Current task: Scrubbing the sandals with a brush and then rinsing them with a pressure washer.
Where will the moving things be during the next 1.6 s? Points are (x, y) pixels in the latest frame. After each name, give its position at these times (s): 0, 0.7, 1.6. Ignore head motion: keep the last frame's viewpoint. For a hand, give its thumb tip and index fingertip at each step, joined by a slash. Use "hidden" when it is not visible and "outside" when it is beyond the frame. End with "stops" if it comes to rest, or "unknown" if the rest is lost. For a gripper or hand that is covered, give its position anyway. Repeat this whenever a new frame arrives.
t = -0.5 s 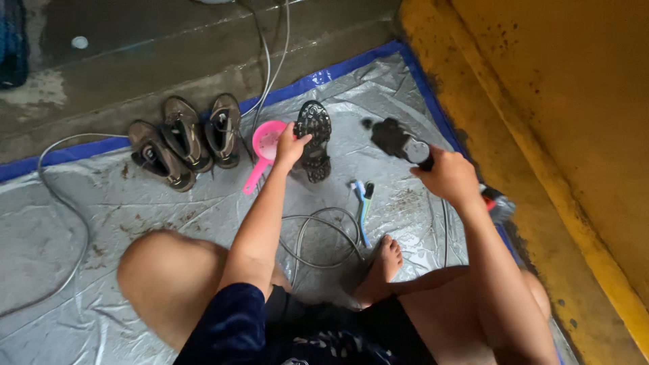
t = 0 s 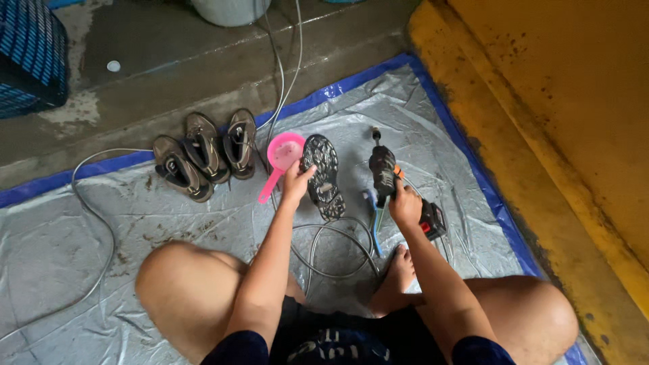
sandal with black treaded sole: (322, 176) (327, 175) (343, 160)
black cordless pressure washer: (387, 182) (414, 190) (417, 188)
left hand: (319, 164)/(306, 157) (325, 160)/(310, 153) (338, 148)/(332, 137)
right hand: (393, 194)/(396, 178) (409, 189)/(407, 196) (350, 153)/(361, 125)

